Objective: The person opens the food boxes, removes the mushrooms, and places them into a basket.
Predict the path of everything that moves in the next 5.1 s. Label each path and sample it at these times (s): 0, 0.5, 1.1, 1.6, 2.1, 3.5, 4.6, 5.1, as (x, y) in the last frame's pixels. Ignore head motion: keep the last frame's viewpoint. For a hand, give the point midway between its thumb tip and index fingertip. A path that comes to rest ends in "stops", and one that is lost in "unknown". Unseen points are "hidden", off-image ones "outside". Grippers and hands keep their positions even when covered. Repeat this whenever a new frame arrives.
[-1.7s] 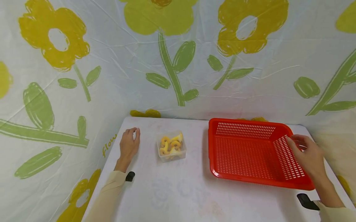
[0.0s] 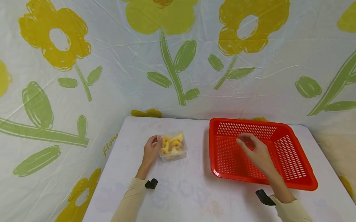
left hand: (166, 137) (166, 138) (167, 138) (169, 145) (171, 148) stops
right hand: (244, 140) (226, 143) (206, 146) (190, 153) (182, 159) (178, 155) stops

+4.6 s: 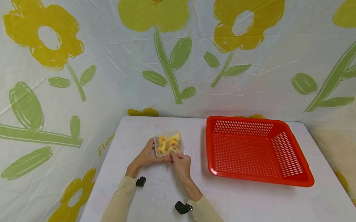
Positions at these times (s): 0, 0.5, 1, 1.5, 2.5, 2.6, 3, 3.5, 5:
left hand: (168, 149) (168, 149) (168, 148) (162, 142) stops
right hand: (175, 154) (175, 153) (185, 142) (184, 140) (184, 132) (184, 131) (183, 123) (182, 116) (183, 124)

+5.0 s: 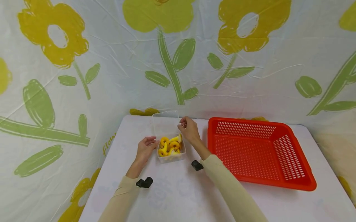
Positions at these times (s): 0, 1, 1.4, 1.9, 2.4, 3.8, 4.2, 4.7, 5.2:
yellow mushroom: (175, 146) (174, 145) (174, 143) (175, 142) (185, 136) (225, 138) (222, 143) (221, 144) (231, 144)
right hand: (185, 125) (178, 144) (179, 141) (183, 137) (193, 133) (233, 138) (230, 144) (228, 140) (220, 130)

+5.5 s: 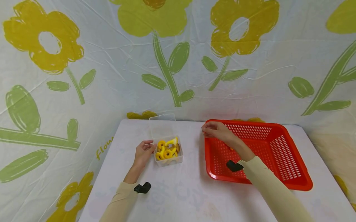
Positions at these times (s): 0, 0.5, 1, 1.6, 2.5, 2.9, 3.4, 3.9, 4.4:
yellow mushroom: (173, 142) (173, 142) (173, 142) (172, 142) (178, 139) (190, 136) (209, 135) (216, 141) (218, 151)
right hand: (208, 130) (191, 130) (178, 134) (175, 143) (182, 135) (193, 132) (214, 130) (222, 137) (222, 147)

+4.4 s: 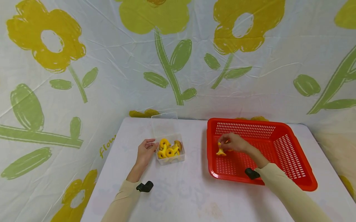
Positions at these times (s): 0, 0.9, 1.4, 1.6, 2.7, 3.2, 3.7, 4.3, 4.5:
yellow mushroom: (170, 152) (170, 152) (170, 152) (170, 152) (170, 152) (170, 152) (170, 152) (177, 148) (181, 144)
right hand: (225, 146) (221, 144) (221, 135) (220, 133) (188, 136) (176, 147) (175, 150) (185, 145) (189, 142)

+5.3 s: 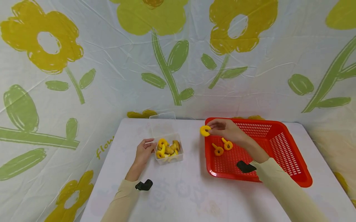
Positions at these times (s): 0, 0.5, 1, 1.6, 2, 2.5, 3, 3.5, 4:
yellow mushroom: (205, 131) (220, 129) (221, 135) (216, 140) stops
right hand: (214, 130) (228, 128) (229, 134) (223, 139) (222, 136) (221, 128) (209, 129) (191, 133) (175, 142)

